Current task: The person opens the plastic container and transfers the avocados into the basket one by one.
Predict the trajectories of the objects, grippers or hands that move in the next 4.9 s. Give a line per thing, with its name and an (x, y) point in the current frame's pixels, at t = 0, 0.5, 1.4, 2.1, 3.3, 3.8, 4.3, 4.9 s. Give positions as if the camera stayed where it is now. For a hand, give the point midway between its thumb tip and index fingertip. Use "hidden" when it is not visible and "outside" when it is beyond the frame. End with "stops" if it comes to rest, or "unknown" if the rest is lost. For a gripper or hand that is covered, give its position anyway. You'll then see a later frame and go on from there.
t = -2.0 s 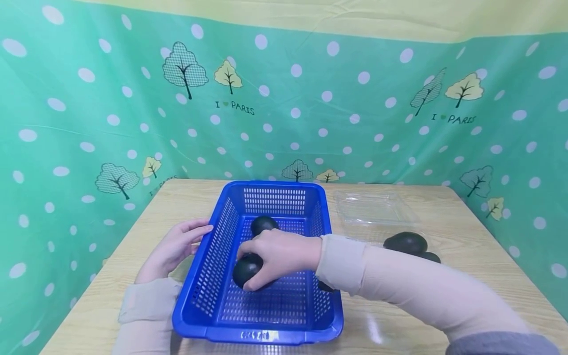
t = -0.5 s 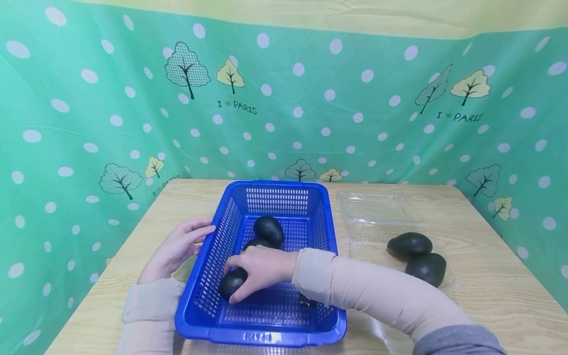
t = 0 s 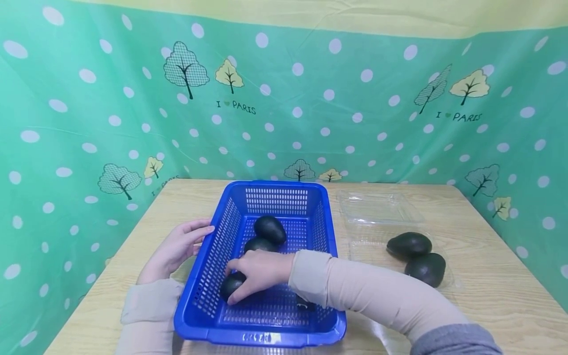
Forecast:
right hand: (222, 293) (225, 295) (227, 277) (239, 258) (307, 230) (340, 227) (365, 224) (391, 220)

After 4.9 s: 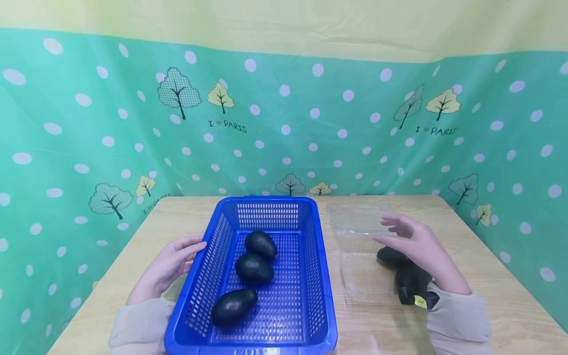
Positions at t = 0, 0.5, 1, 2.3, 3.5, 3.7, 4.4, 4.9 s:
dark green avocado: (394, 256) (394, 256) (394, 255) (386, 253) (382, 254) (380, 254) (377, 244) (374, 241)
right hand: (377, 227) (385, 237) (386, 246) (386, 253) (381, 258) (379, 257) (375, 248) (371, 242)

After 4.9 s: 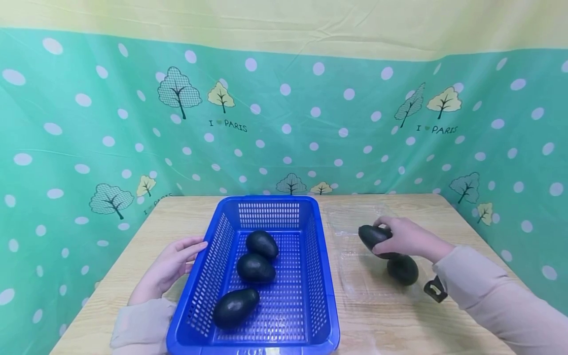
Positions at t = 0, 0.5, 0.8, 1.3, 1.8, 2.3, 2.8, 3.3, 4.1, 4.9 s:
dark green avocado: (378, 241) (368, 236) (360, 235) (345, 236) (329, 237) (316, 239) (301, 240) (288, 250) (277, 277) (272, 287)
right hand: (373, 242) (361, 238) (352, 235) (337, 232) (320, 237) (306, 238) (291, 240) (275, 252) (265, 284) (263, 295)

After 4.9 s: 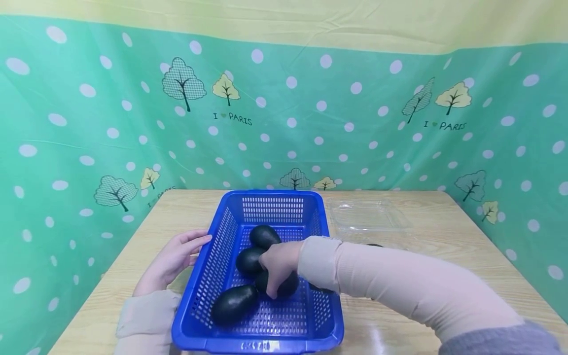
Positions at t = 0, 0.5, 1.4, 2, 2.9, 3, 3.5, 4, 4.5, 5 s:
right hand: (267, 290) (265, 294) (264, 288) (264, 275) (280, 262) (283, 260) (296, 254) (311, 255) (328, 258) (344, 254)

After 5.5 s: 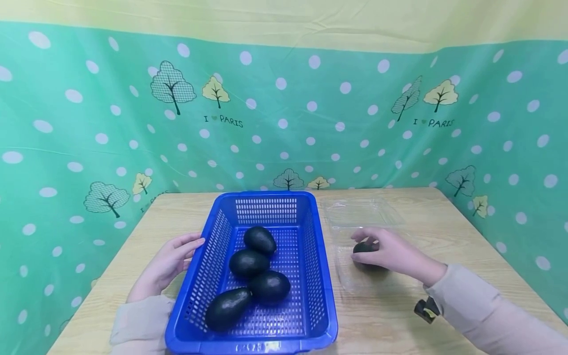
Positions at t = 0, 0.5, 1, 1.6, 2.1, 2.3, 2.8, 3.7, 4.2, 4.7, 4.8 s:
right hand: (349, 250) (358, 250) (362, 254) stops

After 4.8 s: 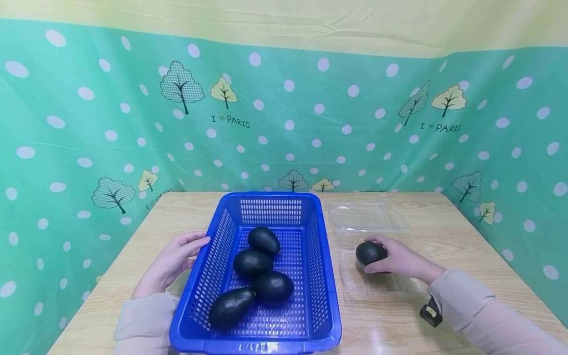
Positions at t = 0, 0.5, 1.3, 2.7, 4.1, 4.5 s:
dark green avocado: (373, 255) (373, 253) (372, 248) (363, 237) (344, 220) (337, 215)
right hand: (363, 258) (362, 254) (360, 246) (351, 229) (332, 210) (324, 206)

